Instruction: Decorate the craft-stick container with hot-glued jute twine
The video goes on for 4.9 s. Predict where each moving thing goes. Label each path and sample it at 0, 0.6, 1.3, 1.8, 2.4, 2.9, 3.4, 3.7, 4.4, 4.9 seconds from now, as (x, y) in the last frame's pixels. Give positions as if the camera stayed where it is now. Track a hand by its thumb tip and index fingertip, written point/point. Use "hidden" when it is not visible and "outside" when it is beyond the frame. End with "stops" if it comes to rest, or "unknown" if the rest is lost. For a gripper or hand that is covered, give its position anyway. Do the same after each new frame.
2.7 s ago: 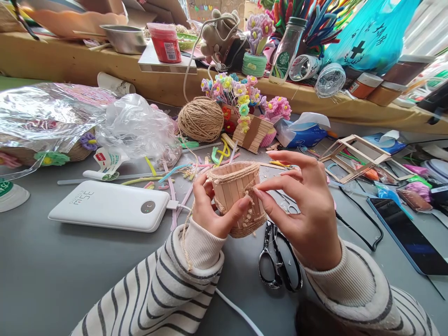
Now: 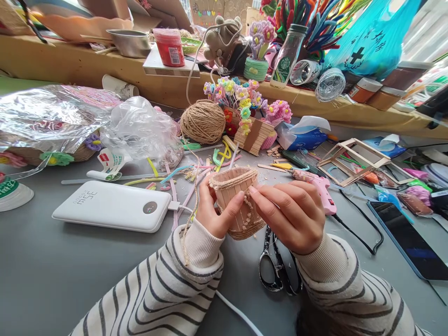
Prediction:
left hand: (243, 193)/(221, 174) (242, 193)/(216, 176) (240, 193)/(218, 177) (239, 192)/(217, 177) (232, 186)/(220, 171) (232, 185)/(219, 170) (243, 196)/(216, 174) (247, 199)/(216, 174) (253, 200)/(224, 177) (252, 201)/(224, 176)
right hand: (258, 203)/(251, 197) (255, 209)/(249, 202) (254, 209)/(250, 202) (257, 204)/(255, 201) (271, 184)/(270, 182) (299, 167)/(291, 158) (268, 197)/(262, 196) (260, 200)/(253, 195) (264, 193)/(259, 192) (272, 189)/(266, 185)

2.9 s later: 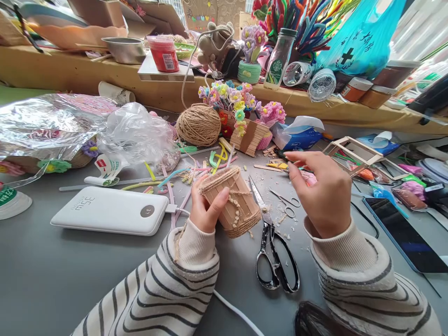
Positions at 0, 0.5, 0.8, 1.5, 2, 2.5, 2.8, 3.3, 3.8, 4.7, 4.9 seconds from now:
craft-stick container with twine trim: (232, 201) (235, 199) (234, 199) (237, 200) (239, 199) (237, 198) (239, 200) (242, 205) (245, 208) (243, 203) (239, 199)
left hand: (227, 187)/(215, 173) (237, 197)/(212, 176) (241, 200)/(212, 176) (247, 201)/(220, 179) (247, 202)/(219, 178) (250, 207)/(215, 176) (250, 207)/(218, 176) (249, 205)/(224, 179) (249, 203)/(228, 181) (243, 199)/(225, 178) (247, 203)/(219, 178)
right hand: (292, 167)/(284, 158) (261, 197)/(255, 196) (254, 200)/(247, 195) (258, 193)/(253, 192) (266, 189)/(259, 186) (256, 194)/(258, 189) (253, 190)/(258, 192) (256, 190)/(255, 196) (260, 189)/(259, 196) (270, 189)/(262, 186) (264, 194)/(256, 189)

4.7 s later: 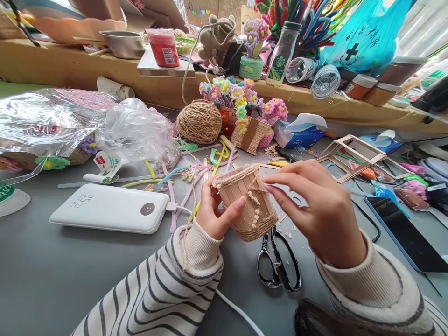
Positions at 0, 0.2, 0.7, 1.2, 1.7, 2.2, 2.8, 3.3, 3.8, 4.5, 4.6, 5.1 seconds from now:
craft-stick container with twine trim: (245, 202) (241, 198) (240, 197) (236, 192) (194, 171) (196, 170) (203, 170) (205, 171) (207, 172) (189, 177) (184, 178) (184, 186)
small silver scissors: hidden hidden hidden hidden hidden (285, 199) (283, 198) (281, 197) (245, 207) (295, 166) (298, 165) (306, 161)
left hand: (245, 197)/(227, 176) (249, 202)/(220, 176) (250, 202)/(220, 177) (232, 187)/(215, 171) (158, 165)/(185, 150) (163, 165)/(189, 152) (175, 166)/(198, 153) (176, 167)/(201, 160) (182, 169)/(205, 159) (157, 171)/(211, 158) (168, 171)/(213, 159) (165, 175)/(216, 165)
right hand: (273, 187)/(265, 184) (266, 193)/(259, 188) (265, 193)/(259, 196) (279, 179)/(273, 176) (273, 175)/(275, 182) (296, 205)/(295, 203) (290, 208)/(290, 209) (273, 201)/(279, 205) (240, 225)/(232, 232) (285, 168)/(271, 177) (289, 166)/(277, 175) (297, 162)/(289, 173)

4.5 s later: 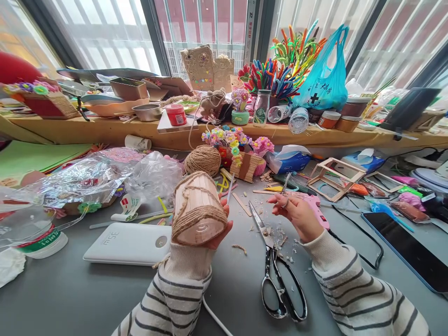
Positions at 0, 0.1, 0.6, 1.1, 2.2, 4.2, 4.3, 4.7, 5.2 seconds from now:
craft-stick container with twine trim: (197, 209) (194, 211) (194, 217) (193, 227) (234, 235) hidden hidden (226, 242) (223, 245)
small silver scissors: (284, 191) (287, 190) (294, 186) (302, 186) (268, 222) (268, 232) (267, 233) (279, 209) (280, 235)
left hand: (174, 207)/(214, 191) (182, 206)/(216, 192) (179, 210)/(218, 198) (181, 215)/(222, 206) (214, 251)/(233, 218) unknown
right hand: (275, 194)/(267, 202) (279, 192)/(272, 200) (286, 188)/(283, 197) (298, 180)/(289, 198) (271, 233)/(281, 231) (282, 234)/(287, 242) (280, 237)/(288, 245) (280, 220)/(297, 228) (278, 227)/(279, 231)

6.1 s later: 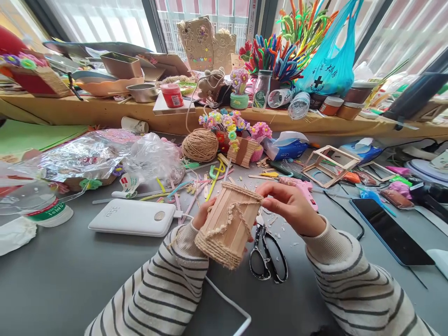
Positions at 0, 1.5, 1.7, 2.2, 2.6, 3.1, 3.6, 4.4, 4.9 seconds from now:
craft-stick container with twine trim: (229, 224) (240, 193) (234, 198) (234, 191) stops
cut length of jute twine: (175, 238) (156, 216) (157, 217) (187, 209) (194, 203) (180, 190) (200, 196) (183, 193) (194, 193)
left hand: (223, 189)/(249, 209) (163, 218)/(155, 223) (158, 220)/(150, 228) (188, 187)/(189, 194) (185, 176)/(186, 180) (205, 198)/(205, 195) (231, 207)/(224, 207) (223, 204)/(222, 213) (236, 206)/(230, 213)
right hand: (260, 200)/(258, 201) (246, 196)/(245, 198) (231, 201)/(233, 200) (187, 227)/(194, 226) (206, 216)/(203, 238) (206, 227)/(206, 249) (235, 212)/(228, 213) (248, 217)/(241, 226) (255, 196)/(254, 233)

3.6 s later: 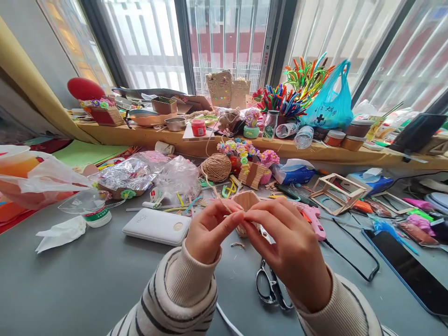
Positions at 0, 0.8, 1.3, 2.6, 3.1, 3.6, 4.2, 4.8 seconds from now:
craft-stick container with twine trim: (246, 203) (246, 203) (246, 203) (248, 213) (253, 234) (250, 231) stops
cut length of jute twine: (225, 204) (217, 201) (223, 202) (260, 200) (258, 201) (246, 224) (246, 230) (246, 229)
left hand: (246, 215)/(240, 216) (242, 211)/(239, 220) (250, 213)/(245, 220) (246, 219)/(249, 212) (253, 207)/(247, 220) (239, 207)/(241, 220) (242, 212)/(239, 226) (245, 217)/(239, 225)
right hand: (248, 221)/(243, 221) (258, 223)/(253, 229) (264, 208)/(262, 239) (273, 194)/(273, 195) (268, 193)/(268, 196) (259, 222)/(259, 224) (259, 232)/(258, 231) (259, 233)/(257, 230)

